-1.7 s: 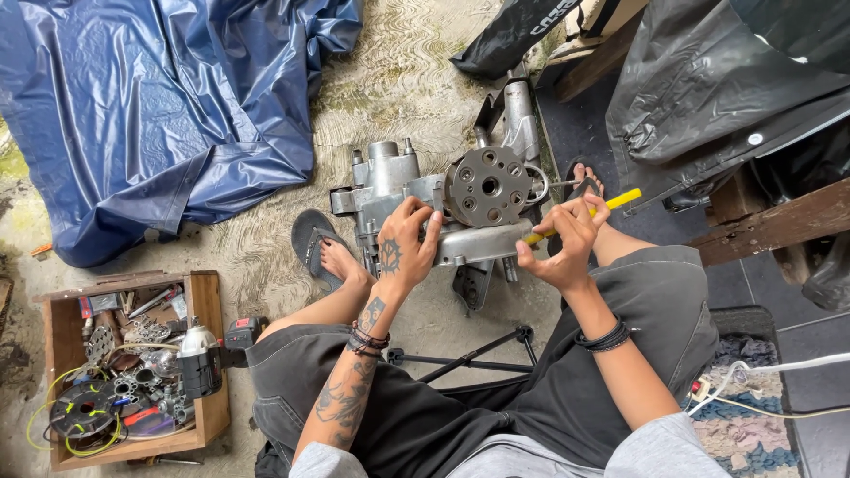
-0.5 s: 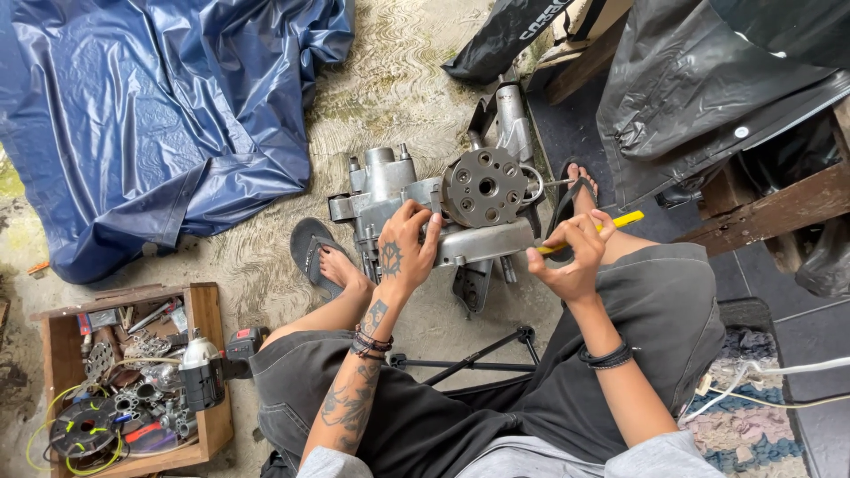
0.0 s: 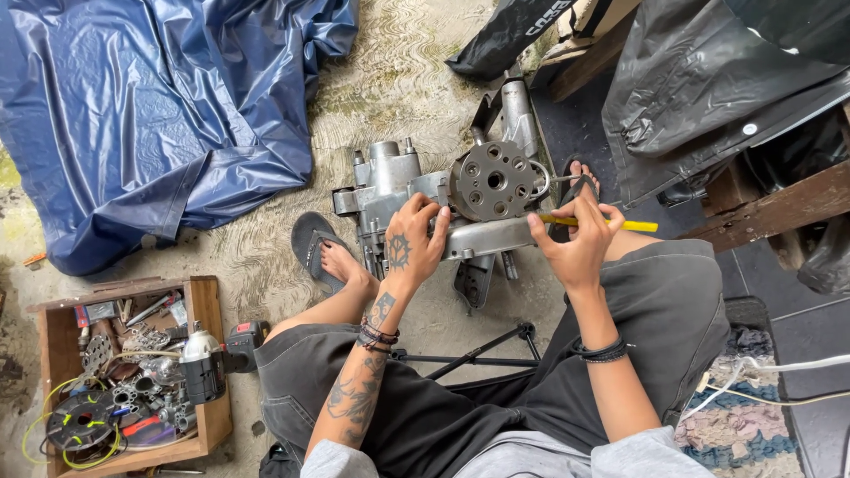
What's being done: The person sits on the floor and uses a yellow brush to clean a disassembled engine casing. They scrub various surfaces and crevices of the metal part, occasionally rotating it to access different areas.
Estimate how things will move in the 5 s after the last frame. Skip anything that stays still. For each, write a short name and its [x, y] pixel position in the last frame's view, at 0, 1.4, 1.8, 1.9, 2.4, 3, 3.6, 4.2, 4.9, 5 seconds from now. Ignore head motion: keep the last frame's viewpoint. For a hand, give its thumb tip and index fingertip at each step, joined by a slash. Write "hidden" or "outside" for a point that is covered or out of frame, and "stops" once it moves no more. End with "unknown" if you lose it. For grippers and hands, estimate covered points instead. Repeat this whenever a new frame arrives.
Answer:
yellow-handled wire brush: [598, 223] [548, 239] [605, 237] [618, 238] [572, 253] [571, 281] [625, 218] [591, 188] [584, 195] [586, 197]
right hand: [529, 215]/[556, 221] [472, 250]/[502, 247] [530, 232]/[561, 236] [544, 227]/[572, 231] [562, 244]/[565, 228] [564, 244]/[553, 238] [590, 206]/[577, 200] [547, 186]/[542, 190] [538, 192]/[537, 198] [540, 191]/[537, 198]

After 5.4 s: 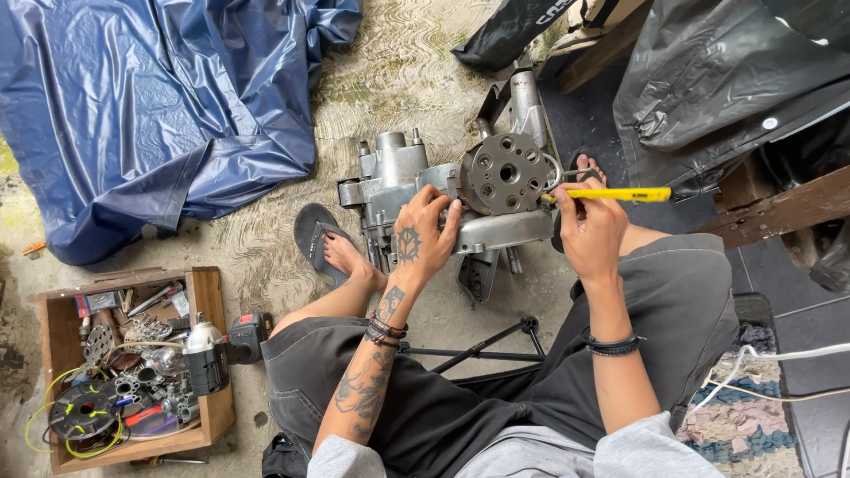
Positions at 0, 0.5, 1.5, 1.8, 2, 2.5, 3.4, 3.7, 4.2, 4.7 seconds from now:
yellow-handled wire brush: [607, 195] [606, 198] [601, 211] [598, 201] [600, 208] [603, 217] [598, 280] [607, 283] [579, 271] [554, 277]
right hand: [561, 185]/[553, 194] [559, 187]/[552, 195] [558, 195]/[556, 199] [554, 187]/[550, 192] [558, 194]/[555, 196] [560, 199]/[558, 200] [563, 241]/[560, 240] [570, 254]/[576, 249] [558, 269]/[567, 245] [523, 336]/[540, 241]

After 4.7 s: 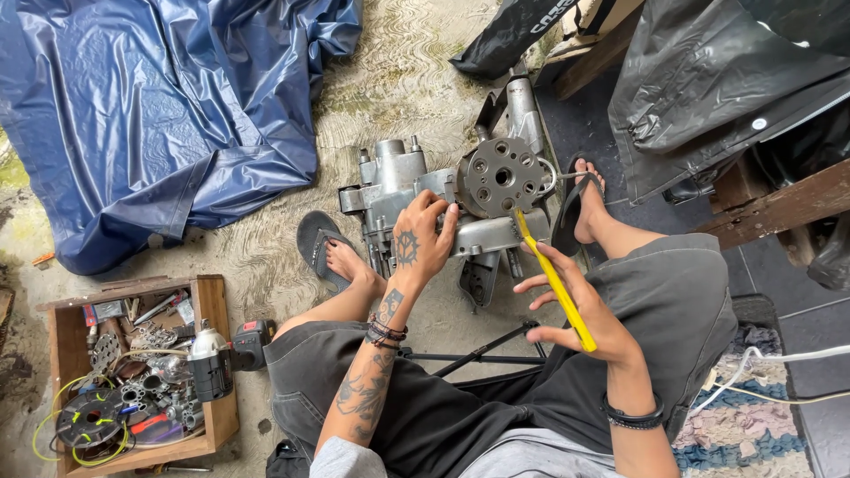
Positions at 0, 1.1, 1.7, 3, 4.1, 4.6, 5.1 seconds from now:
yellow-handled wire brush: [552, 279] [537, 266] [587, 228] [558, 220] [453, 208] [411, 169] [405, 203]
silver metal engine casing: [457, 203] [457, 204] [458, 203] [458, 205] [475, 202] stops
left hand: [454, 205]/[450, 223] [455, 204]/[448, 223] [456, 205]/[451, 224] [441, 197]/[456, 213] [422, 197]/[403, 166] [413, 181]/[411, 148] [438, 203]/[447, 202]
right hand: [523, 337]/[538, 243] [547, 299]/[544, 295] [562, 229]/[565, 232] [507, 230]/[532, 229] [465, 221]/[455, 206] [489, 227]/[480, 185] [656, 129]/[651, 128]

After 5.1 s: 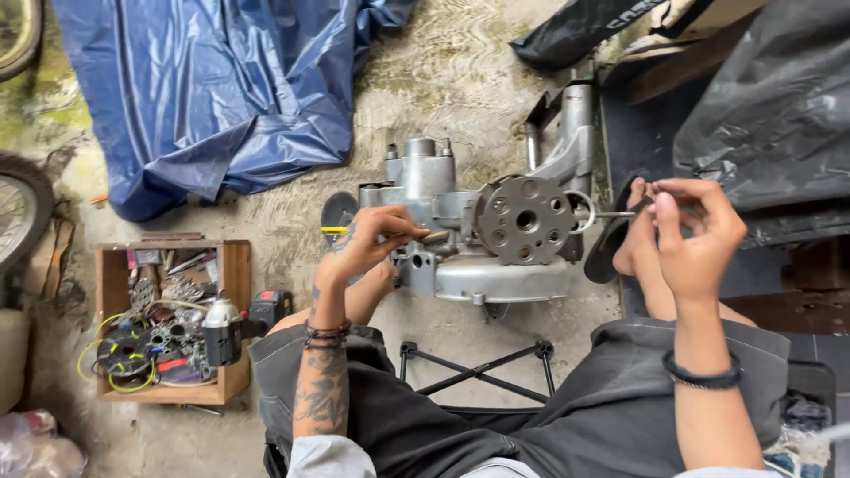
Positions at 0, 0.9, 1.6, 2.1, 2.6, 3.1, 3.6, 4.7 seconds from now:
yellow-handled wire brush: [382, 234] [373, 240] [354, 231] [347, 221] [478, 228] [603, 151] [579, 188] [572, 195]
silver metal engine casing: [471, 232] [451, 236] [451, 235] [452, 234] [457, 243] [457, 243] [456, 236] [454, 236]
left hand: [417, 237]/[427, 237] [403, 244]/[412, 242] [385, 244]/[390, 250] [381, 230]/[394, 230] [489, 221]/[413, 138] [481, 172]/[472, 143] [488, 216]/[484, 180] [485, 229]/[482, 179]
right hand: [666, 192]/[662, 189] [594, 186]/[592, 185] [584, 193]/[583, 188] [592, 187]/[588, 184] [499, 278]/[513, 226] [585, 158]/[578, 152] [514, 204]/[553, 193] [506, 214]/[550, 199]

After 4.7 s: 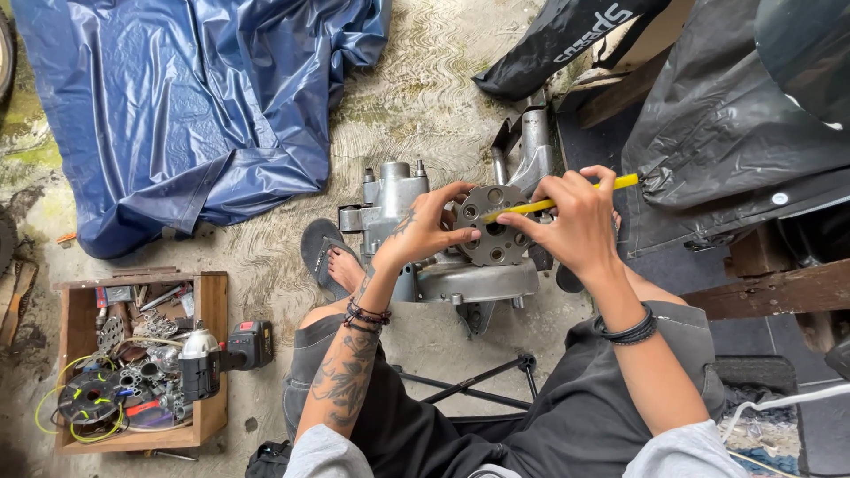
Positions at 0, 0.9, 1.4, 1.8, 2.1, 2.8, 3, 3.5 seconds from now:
yellow-handled wire brush: [559, 200] [581, 188] [568, 196] [580, 191] [574, 196] [584, 192] [589, 186] [567, 197]
right hand: [498, 219]/[539, 205] [518, 197]/[560, 192] [508, 211]/[546, 201] [516, 206]/[555, 196] [511, 213]/[551, 201] [521, 200]/[562, 197] [525, 193]/[566, 190] [502, 210]/[547, 205]

